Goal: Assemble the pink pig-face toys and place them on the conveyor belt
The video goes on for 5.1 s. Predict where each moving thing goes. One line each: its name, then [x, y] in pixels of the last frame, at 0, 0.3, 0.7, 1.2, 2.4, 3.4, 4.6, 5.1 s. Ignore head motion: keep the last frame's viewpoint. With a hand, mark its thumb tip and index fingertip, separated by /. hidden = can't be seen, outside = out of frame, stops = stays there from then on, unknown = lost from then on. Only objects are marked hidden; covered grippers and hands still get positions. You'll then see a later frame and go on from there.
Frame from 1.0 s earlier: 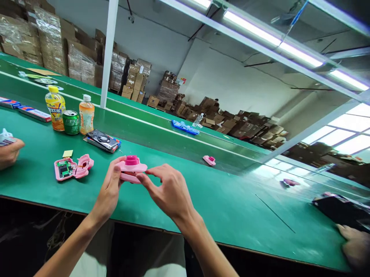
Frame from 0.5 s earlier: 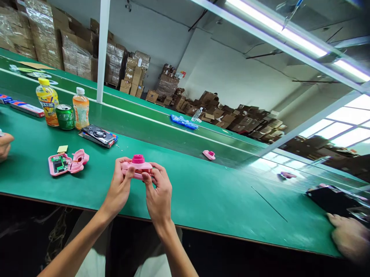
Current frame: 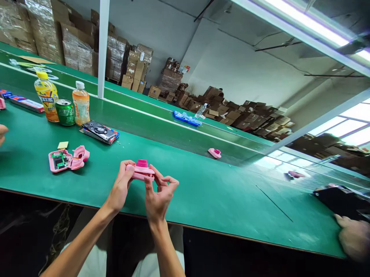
pink pig-face toy: [142, 171] [138, 173] [132, 174] [164, 135] [165, 142] stops
pink pig-face toy: [69, 159] [69, 159] [69, 159] hidden [113, 188] [110, 195] [117, 183] [117, 187]
left hand: [134, 163]/[134, 165] [131, 167]/[134, 169] [121, 176]/[124, 166] unknown
right hand: [147, 176]/[154, 173] [145, 176]/[144, 177] [139, 175]/[142, 176] [161, 134]/[171, 135] [112, 169]/[105, 168] [109, 174]/[103, 176] [185, 202]/[184, 192] [125, 197]/[114, 192]

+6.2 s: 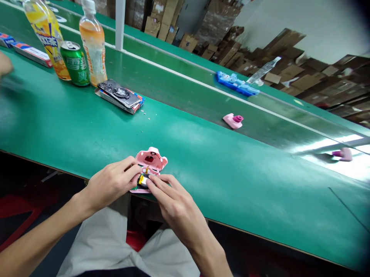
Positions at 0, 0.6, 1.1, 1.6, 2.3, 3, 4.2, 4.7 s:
pink pig-face toy: [148, 171] [150, 172] [159, 187] [169, 202] hidden [190, 157] [176, 167] [173, 172]
left hand: [137, 172]/[140, 174] [138, 191]/[141, 182] [139, 189]/[144, 182] [133, 188]/[133, 163] [125, 130]/[145, 128] [137, 130]/[149, 120] [152, 140]/[148, 135] [146, 154]/[146, 141]
right hand: [155, 191]/[142, 181] [156, 194]/[146, 185] [135, 150]/[152, 151] [128, 149]/[146, 146] [155, 137]/[136, 132] [164, 158]/[166, 149] [167, 167]/[166, 159] [170, 167]/[169, 165]

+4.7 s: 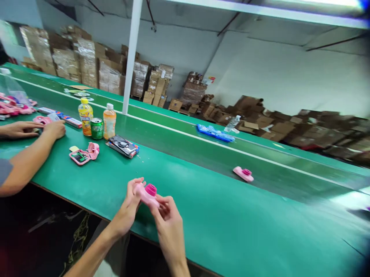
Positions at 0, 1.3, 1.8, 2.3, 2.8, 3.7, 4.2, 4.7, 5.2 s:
pink pig-face toy: [147, 195] [214, 171] stops
pink pig-face toy: [84, 155] [159, 204] [158, 202] [149, 212] [149, 212] [147, 211] [152, 211] [154, 209] [154, 206]
left hand: [137, 187]/[138, 179] [145, 205]/[147, 181] [143, 193]/[140, 188] [146, 190]/[147, 193] [143, 194]/[146, 195] [143, 192]/[146, 193] [152, 206]/[147, 198] [156, 217]/[159, 213] [156, 222]/[158, 212]
right hand: [153, 199]/[155, 199] [171, 199]/[170, 188] [139, 189]/[136, 186] [142, 187]/[141, 185] [143, 188]/[140, 191] [142, 200]/[136, 198] unknown

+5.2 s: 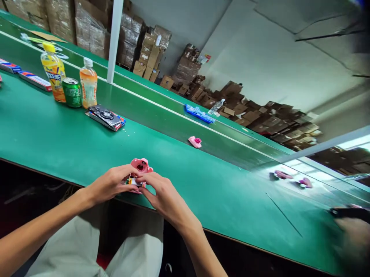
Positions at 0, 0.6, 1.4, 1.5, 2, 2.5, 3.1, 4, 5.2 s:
pink pig-face toy: [138, 175] [134, 172] [134, 171] [134, 171] [134, 178] [117, 153] [120, 147] [137, 156] [171, 127]
pink pig-face toy: hidden hidden hidden hidden hidden [56, 135] [56, 135] [56, 135] [71, 132]
left hand: [139, 187]/[142, 179] [131, 172]/[134, 178] [127, 189]/[135, 184] [127, 189]/[135, 185] [125, 189]/[133, 186] [106, 148]/[119, 141] [112, 139]/[125, 139] [127, 145]/[129, 143] [81, 149]/[74, 127]
right hand: [140, 188]/[134, 185] [144, 189]/[133, 182] [141, 194]/[131, 183] [147, 191]/[140, 186] [124, 163]/[139, 163] [126, 144]/[125, 144] [139, 137]/[140, 150] [141, 164]/[139, 157] [169, 124]/[174, 128]

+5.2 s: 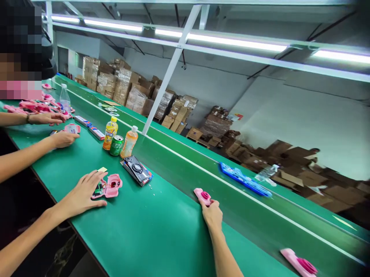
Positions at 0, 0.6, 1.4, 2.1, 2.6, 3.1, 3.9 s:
pink pig-face toy: [203, 197] [218, 213] stops
pink pig-face toy: [107, 187] [153, 255] outside outside [149, 270] outside [144, 264]
left hand: [105, 199]/[108, 174] [140, 258]/[143, 227] [140, 247]/[135, 252] [142, 245]/[148, 239] [138, 227]/[138, 217] [138, 276]/[153, 267] [136, 256]/[139, 265]
right hand: [200, 191]/[207, 197] [162, 254]/[156, 252] [139, 240]/[134, 239] [138, 242]/[132, 241] outside unknown

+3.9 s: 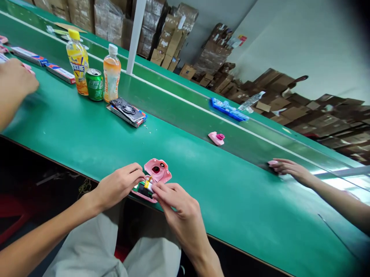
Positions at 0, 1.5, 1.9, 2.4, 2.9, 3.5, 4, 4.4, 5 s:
pink pig-face toy: [152, 180] [152, 179] [147, 162] [153, 146] [162, 150] [169, 164] [160, 172] [208, 129] [205, 129]
pink pig-face toy: hidden [65, 111] [65, 111] [65, 111] [65, 111] [65, 111] [65, 111] [65, 111] [99, 127]
left hand: [142, 177]/[146, 182] [140, 193]/[145, 187] [131, 163]/[137, 147] [135, 135]/[154, 131] [142, 146]/[154, 136] [163, 155]/[156, 148] [153, 168]/[152, 157] [82, 134]/[76, 111] [111, 134]/[110, 122]
right hand: [157, 193]/[146, 184] [143, 167]/[156, 165] [153, 150]/[148, 146] [167, 131]/[164, 129] [166, 163]/[162, 155] [173, 178]/[170, 172] [172, 180]/[170, 179] [208, 127]/[210, 133] [199, 133]/[203, 136]

